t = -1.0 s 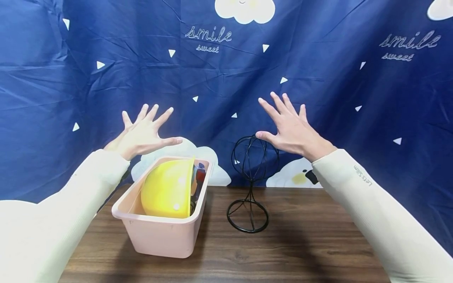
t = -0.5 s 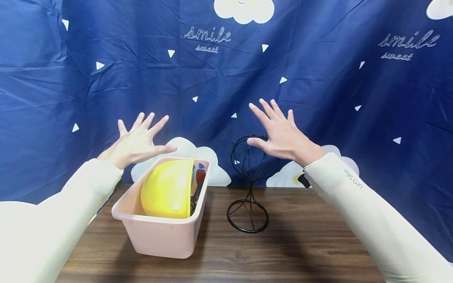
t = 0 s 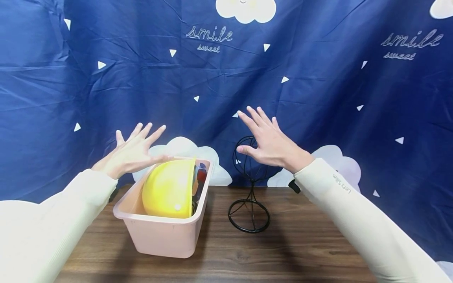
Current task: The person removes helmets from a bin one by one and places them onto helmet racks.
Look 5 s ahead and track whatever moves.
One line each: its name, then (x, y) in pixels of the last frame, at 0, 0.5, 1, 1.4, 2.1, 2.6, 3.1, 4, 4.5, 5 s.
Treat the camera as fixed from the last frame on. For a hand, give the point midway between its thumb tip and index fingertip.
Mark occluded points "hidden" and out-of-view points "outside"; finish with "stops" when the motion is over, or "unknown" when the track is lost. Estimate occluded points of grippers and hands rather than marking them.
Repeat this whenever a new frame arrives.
yellow hard hat: (169, 189) (169, 189) (169, 189) (169, 189) (170, 190) (166, 190) (168, 190) (174, 174) (188, 147) (217, 114)
right hand: (242, 130) (231, 137) (219, 147) (207, 159) (190, 172) (181, 187) (190, 184) (203, 164) (221, 139) (254, 113)

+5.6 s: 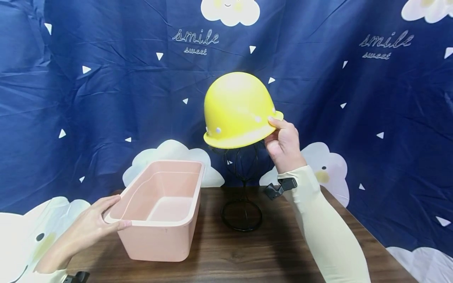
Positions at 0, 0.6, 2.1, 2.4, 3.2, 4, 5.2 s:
yellow hard hat: (240, 111) (251, 120) (248, 148) stops
right hand: (273, 113) (284, 127) (282, 156) (282, 159) (281, 160) (282, 161) (291, 164)

